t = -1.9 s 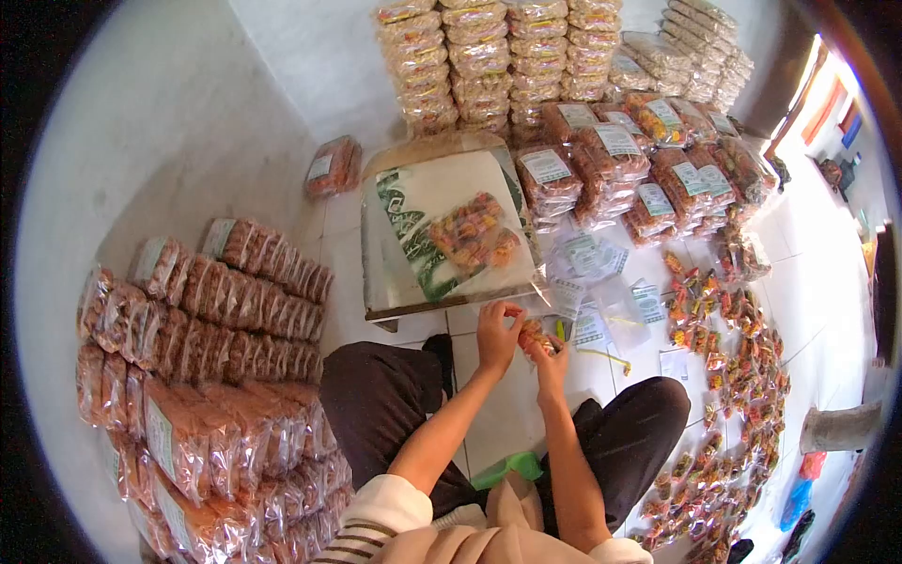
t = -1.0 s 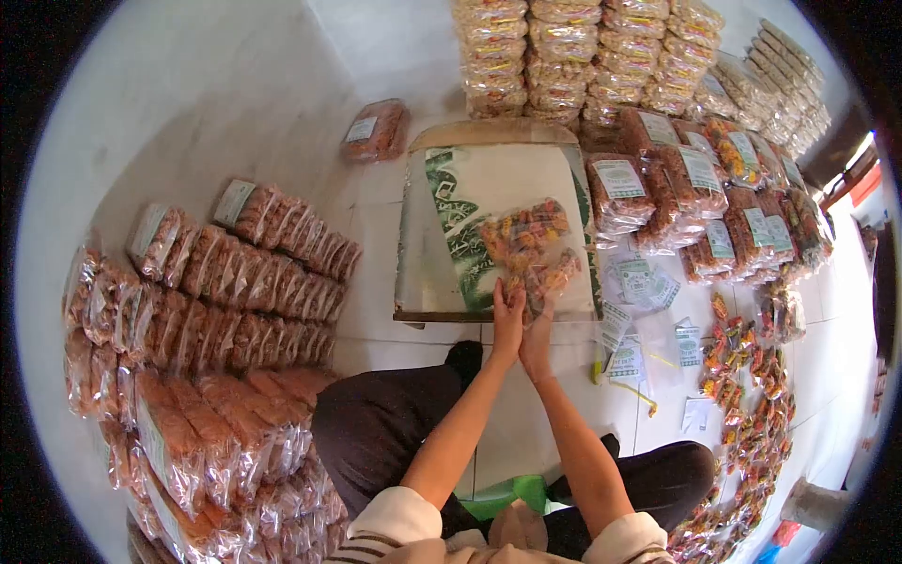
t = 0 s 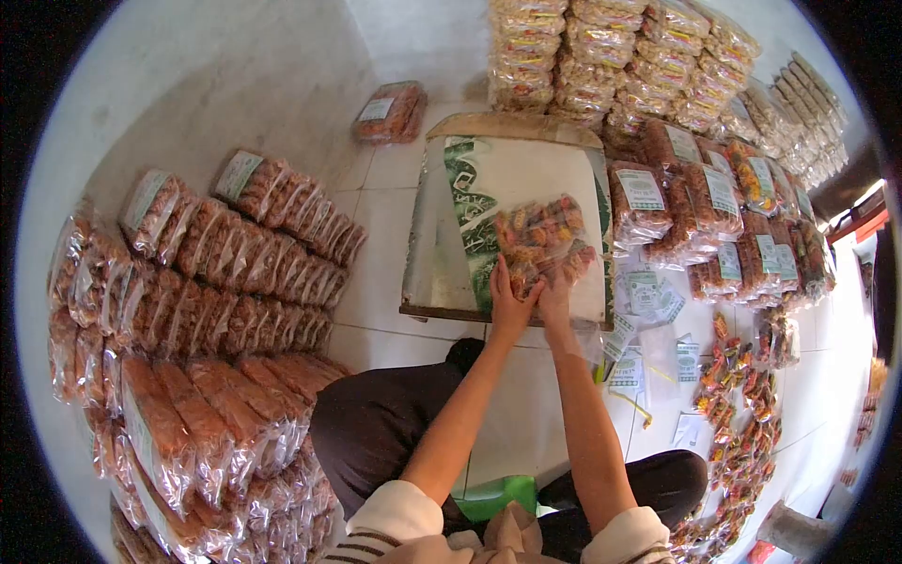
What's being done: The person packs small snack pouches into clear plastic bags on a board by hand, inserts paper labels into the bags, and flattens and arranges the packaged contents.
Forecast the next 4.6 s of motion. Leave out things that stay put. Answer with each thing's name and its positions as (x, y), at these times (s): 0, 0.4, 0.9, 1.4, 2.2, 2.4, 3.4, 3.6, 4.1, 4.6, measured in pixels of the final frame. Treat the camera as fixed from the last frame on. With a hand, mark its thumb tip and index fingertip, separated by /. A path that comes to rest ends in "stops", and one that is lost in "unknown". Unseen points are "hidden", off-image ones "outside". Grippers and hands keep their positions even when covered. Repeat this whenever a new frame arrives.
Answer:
small colorful snack pouches: hidden hidden hidden hidden hidden hidden (724, 407) (718, 406) (761, 413) (737, 435)
left hand: (541, 283)/(496, 251) (539, 284)/(504, 248) (520, 272)/(504, 252) (527, 276)/(493, 250) (606, 281)/(587, 252) (731, 359)/(739, 336) (711, 412)/(725, 399) (705, 412)/(719, 394) (748, 413)/(779, 410) (714, 435)/(760, 444)
right hand: (540, 279)/(547, 257) (540, 279)/(551, 253) (535, 296)/(545, 275) (523, 290)/(534, 263) (593, 399)/(597, 368) (697, 414)/(706, 388) (720, 416)/(730, 411) (714, 415)/(726, 411) (771, 412)/(767, 398) (721, 460)/(728, 397)

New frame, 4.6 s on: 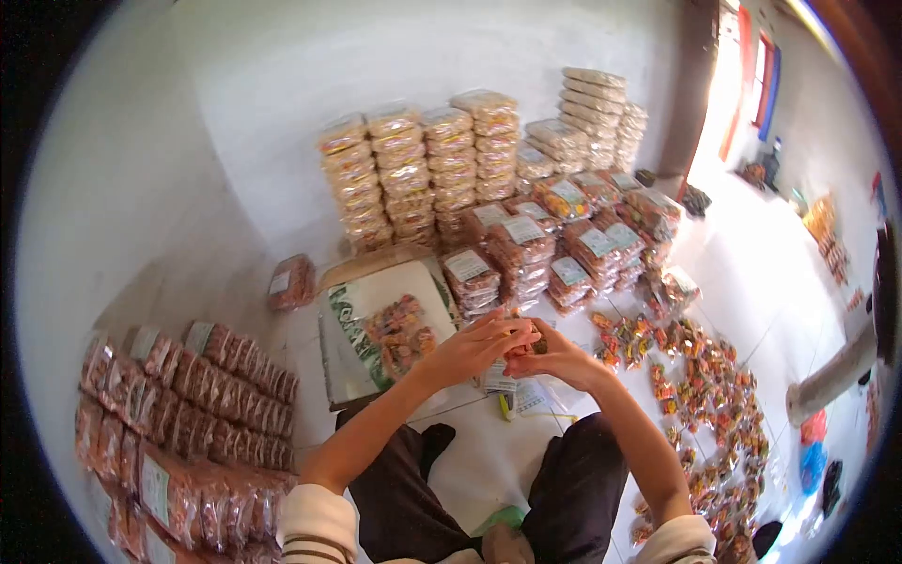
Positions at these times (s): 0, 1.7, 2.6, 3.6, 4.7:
small colorful snack pouches: (521, 343) (432, 331) (420, 358) (453, 393) (474, 393)
left hand: (506, 353)/(529, 331) (411, 322)/(423, 312) (410, 327)/(408, 322) (442, 376)/(440, 353) (446, 401)/(441, 373)
right hand: (516, 361)/(509, 331) (427, 349)/(438, 313) (415, 373)/(416, 339) (438, 394)/(458, 383) (480, 391)/(481, 390)

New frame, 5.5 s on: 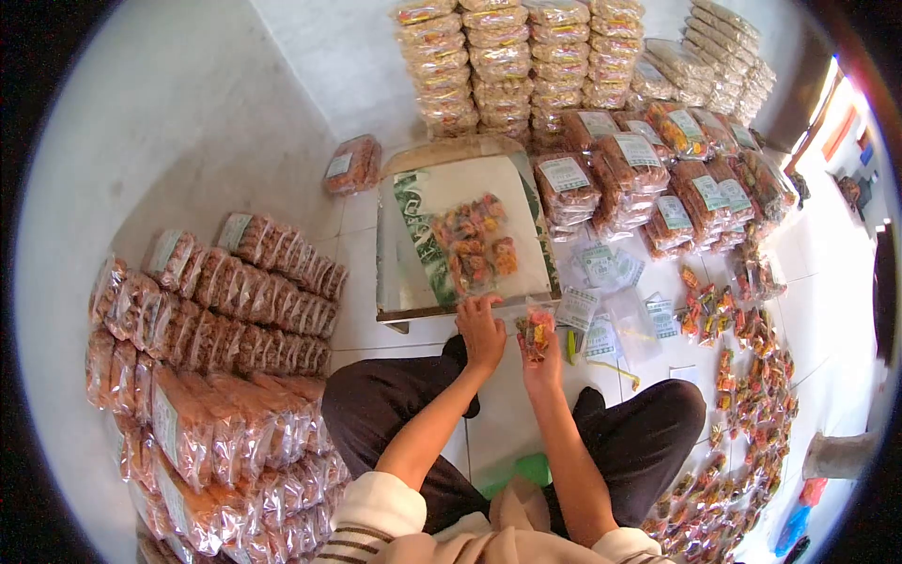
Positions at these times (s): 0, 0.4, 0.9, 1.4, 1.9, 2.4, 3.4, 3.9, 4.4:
clear plastic bag of snack pouches: (476, 247) (474, 244) (468, 234) (466, 237) (469, 238) (468, 236) stops
small colorful snack pouches: (536, 333) (521, 318) (494, 269) (491, 270) (493, 270) (487, 262) (484, 253) (480, 253) (484, 260)
right hand: (549, 326)/(541, 320) (505, 323)/(526, 303) (491, 278)/(505, 251) (487, 279)/(501, 252) (506, 264)/(510, 254) (491, 249)/(500, 247) (483, 247)/(489, 229) (489, 246)/(498, 226) (492, 248)/(501, 241)

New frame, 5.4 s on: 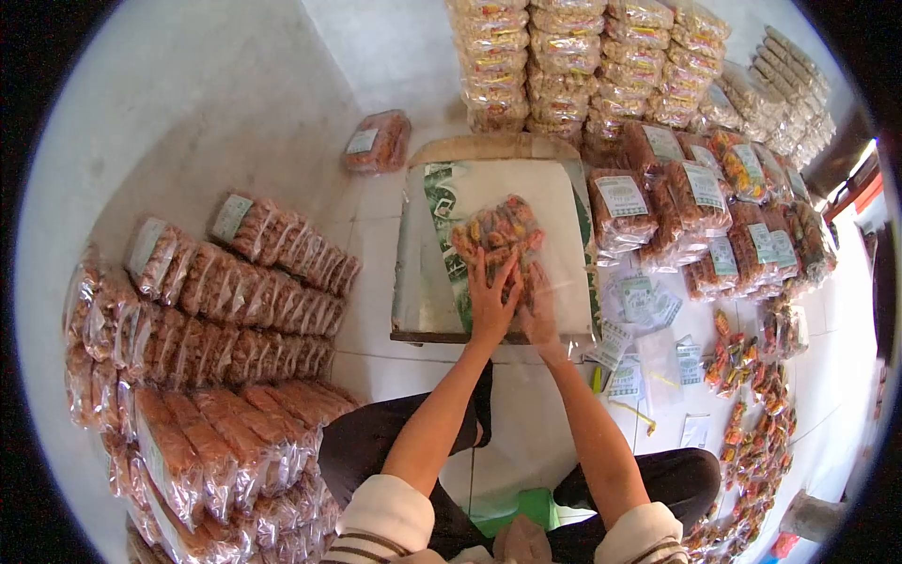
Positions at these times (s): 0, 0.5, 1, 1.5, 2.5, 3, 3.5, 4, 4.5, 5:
small colorful snack pouches: hidden hidden hidden hidden (754, 387) (787, 363) (708, 331) (673, 315) (666, 321) (621, 339)
left hand: (519, 280)/(516, 255) (529, 287)/(534, 273) (701, 325)/(701, 313) (744, 409)/(740, 407) (730, 374)/(734, 365) (771, 342)/(772, 351) (680, 273)/(717, 286) (656, 285)/(645, 249) (664, 300)/(622, 254) (622, 298)/(615, 282)
right hand: (528, 298)/(535, 265) (539, 325)/(548, 286) (672, 406)/(672, 379) (749, 446)/(749, 437) (748, 385)/(750, 384) (794, 362)/(827, 340) (662, 367)/(736, 306) (643, 348)/(706, 291) (632, 343)/(687, 290) (601, 359)/(643, 307)

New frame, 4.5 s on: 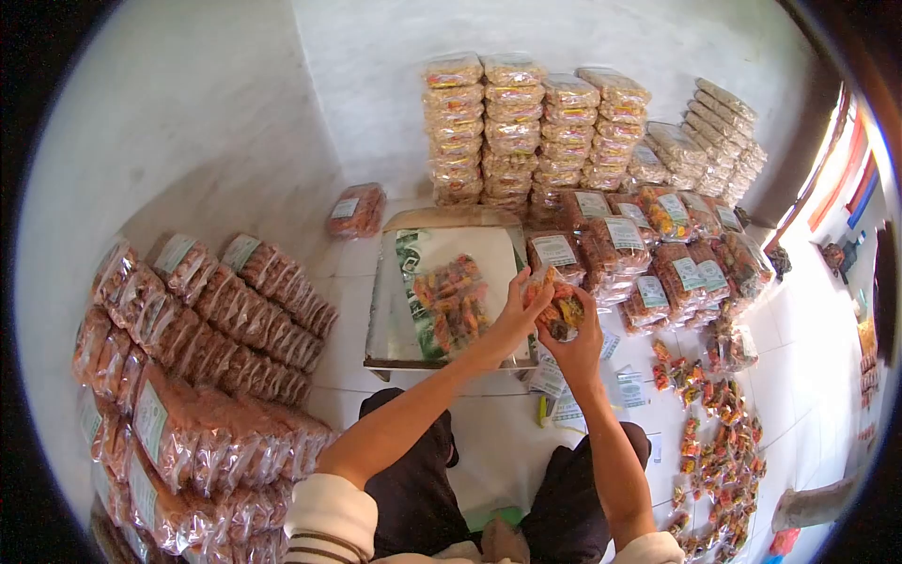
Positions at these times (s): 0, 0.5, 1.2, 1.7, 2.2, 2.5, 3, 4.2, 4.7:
small colorful snack pouches: (558, 312) (528, 328) (529, 402) (516, 357) (514, 337) (513, 339) (508, 338) (500, 325) (493, 325)
left hand: (547, 291)/(527, 275) (521, 296)/(521, 292) (509, 363)/(514, 342) (515, 338)/(522, 322) (502, 317)/(504, 308) (523, 326)/(528, 320) (518, 315)/(530, 310) (536, 303)/(536, 304) (526, 318)/(519, 318)
right hand: (536, 330)/(570, 288) (517, 346)/(539, 303) (520, 403)/(535, 397) (504, 356)/(530, 349) (504, 344)/(530, 331) (500, 344)/(524, 325) (497, 336)/(512, 321) stops

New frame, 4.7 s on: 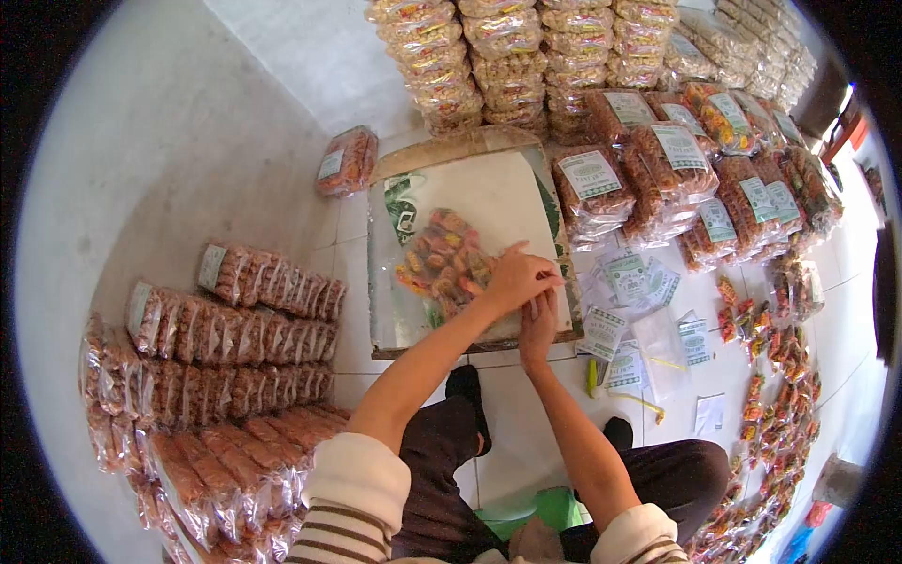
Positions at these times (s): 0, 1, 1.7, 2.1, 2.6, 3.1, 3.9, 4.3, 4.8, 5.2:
clear plastic bag of snack pouches: (452, 264) (479, 278) (478, 276) (475, 276) (461, 272) (458, 271) (456, 268) (466, 276) (467, 273) (458, 268)
left hand: (561, 284)/(553, 282) (529, 273)/(530, 245) (527, 274)/(527, 247) (525, 266)/(534, 244) (537, 283)/(546, 253) (535, 281)/(535, 270) (514, 263)/(521, 249) (458, 241)/(444, 212) (465, 252)/(446, 213) (481, 282)/(479, 248)
right hand: (525, 299)/(538, 280) (527, 307)/(530, 297) (527, 300)/(535, 296) (533, 301)/(540, 295) (524, 301)/(526, 283) (517, 295)/(521, 275) (514, 288)/(518, 280) (511, 329)/(519, 309) (499, 314)/(506, 305) (504, 304)/(511, 298)

